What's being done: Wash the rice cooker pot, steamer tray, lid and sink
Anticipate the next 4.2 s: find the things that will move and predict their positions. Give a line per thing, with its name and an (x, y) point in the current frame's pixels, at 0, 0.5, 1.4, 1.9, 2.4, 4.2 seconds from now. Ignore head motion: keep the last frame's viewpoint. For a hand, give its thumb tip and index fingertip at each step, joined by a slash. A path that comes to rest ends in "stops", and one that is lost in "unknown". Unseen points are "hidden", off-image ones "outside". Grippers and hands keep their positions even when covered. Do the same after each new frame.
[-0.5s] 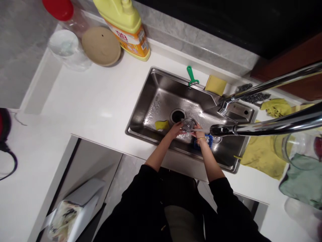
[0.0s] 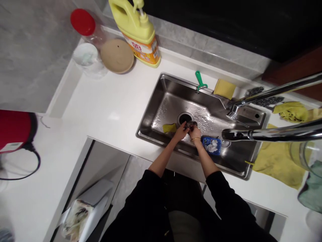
metal drain strainer basket: (190, 126) (185, 120) (185, 120) (185, 119) (185, 119) hidden
round slotted metal drain cover: (225, 143) (225, 143) (225, 143) (209, 131) (195, 120) (185, 120)
yellow and green sponge: (169, 128) (171, 128) (172, 127) (168, 127) (168, 128) (177, 133)
left hand: (190, 128)/(187, 121) (172, 129)/(170, 121) (171, 128)/(171, 120) (179, 129)/(180, 124) (179, 131)/(179, 126) (174, 135)/(175, 129)
right hand: (190, 129)/(190, 127) (186, 121)/(185, 121) (185, 120)/(184, 120) unknown

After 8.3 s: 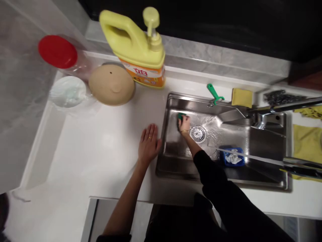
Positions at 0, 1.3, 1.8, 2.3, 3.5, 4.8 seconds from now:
yellow and green sponge: (180, 118) (187, 114) (222, 110) (171, 105) (173, 96) (212, 105)
right hand: (181, 120)/(182, 116) (190, 116)/(188, 113) (221, 101)/(216, 102) (167, 103)/(167, 106) (172, 102)/(169, 95) (211, 108)/(211, 103)

